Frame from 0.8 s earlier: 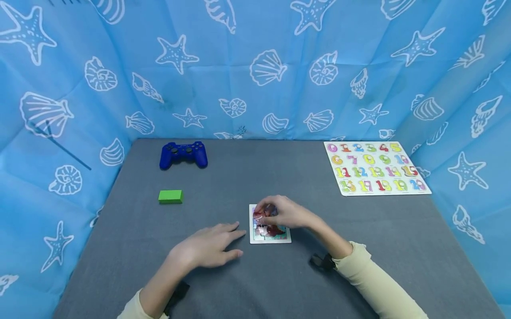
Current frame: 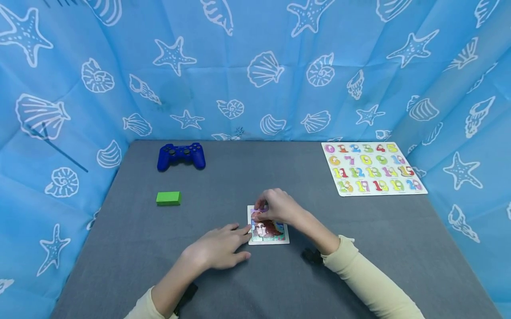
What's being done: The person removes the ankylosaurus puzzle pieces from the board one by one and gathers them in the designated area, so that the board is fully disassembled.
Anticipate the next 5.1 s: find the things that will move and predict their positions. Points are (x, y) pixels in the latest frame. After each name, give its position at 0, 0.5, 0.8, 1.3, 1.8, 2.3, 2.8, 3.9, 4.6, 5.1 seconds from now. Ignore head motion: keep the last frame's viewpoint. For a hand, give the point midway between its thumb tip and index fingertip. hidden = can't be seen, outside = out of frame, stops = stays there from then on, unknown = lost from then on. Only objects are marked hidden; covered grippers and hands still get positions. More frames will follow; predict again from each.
pink and red corner puzzle piece: (256, 215) (256, 215) (256, 215) (257, 215) (257, 213) (266, 213) (293, 210) stops
right hand: (260, 215) (261, 215) (262, 214) (262, 213) (260, 213) (271, 210) (298, 207) (294, 208) (267, 216) (266, 216)

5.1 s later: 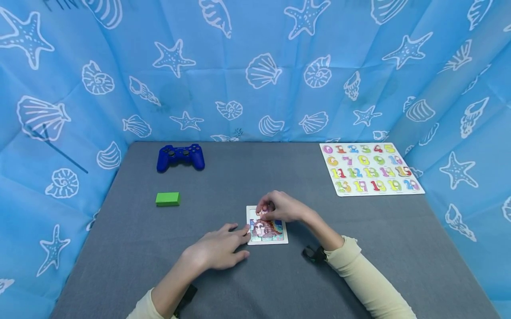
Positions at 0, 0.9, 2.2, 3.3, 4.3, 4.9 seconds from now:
purple and red edge puzzle piece: (264, 213) (266, 212) (307, 207) hidden hidden hidden
right hand: (265, 216) (266, 215) (308, 206) (288, 211) (278, 219) (279, 213)

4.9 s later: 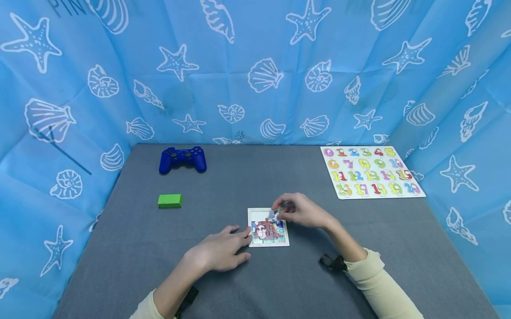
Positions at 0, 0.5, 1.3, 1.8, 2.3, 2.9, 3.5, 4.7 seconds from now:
purple and green corner puzzle piece: (275, 215) (295, 215) (321, 211) stops
right hand: (280, 214) (302, 213) (328, 208) (328, 206) (308, 209) (274, 218) (261, 225) (267, 222)

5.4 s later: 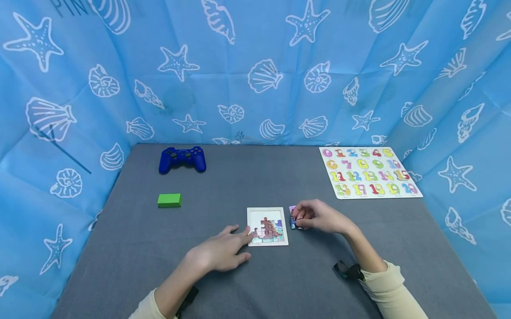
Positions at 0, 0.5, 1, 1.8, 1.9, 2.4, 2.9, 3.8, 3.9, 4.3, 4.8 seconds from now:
red dinosaur body puzzle piece: (267, 227) (267, 227) (267, 227) (268, 227) (268, 227) (267, 226) (268, 225) (273, 224) (277, 223) (300, 220) (312, 222)
right hand: (300, 220) (301, 222) (297, 218) (271, 223) (271, 224) (270, 224) (271, 224) (280, 220) (284, 219) (307, 218) (317, 220)

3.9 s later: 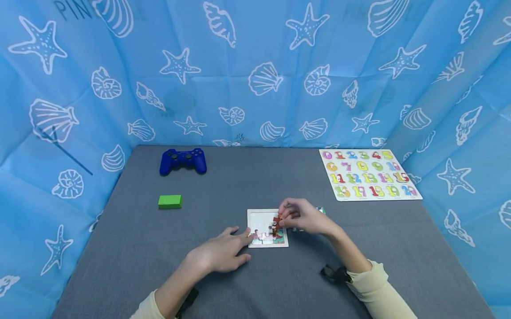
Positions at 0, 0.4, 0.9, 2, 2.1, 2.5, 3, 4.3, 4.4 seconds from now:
red dinosaur body puzzle piece: (277, 224) (300, 221) (312, 223) hidden hidden hidden hidden hidden hidden
right hand: (285, 220) (307, 219) (317, 221) (287, 223) (283, 224) (280, 228) stops

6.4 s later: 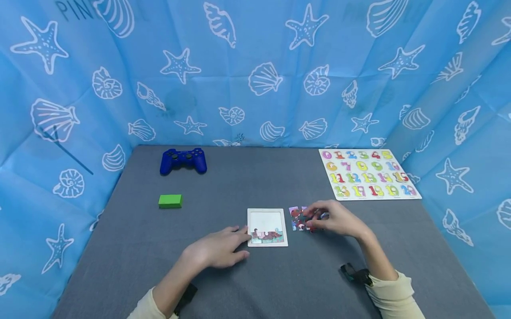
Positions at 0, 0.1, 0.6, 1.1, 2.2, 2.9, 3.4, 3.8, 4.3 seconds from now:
green and red corner puzzle piece: (257, 237) (257, 237) (257, 237) (258, 236) (282, 233) (302, 236) (300, 242) stops
left hand: (257, 247) (257, 249) (276, 272) (277, 276) stops
right hand: (311, 220) (305, 220) (276, 227) (263, 234) (288, 230) (305, 235) (300, 235) (286, 236) (273, 236)

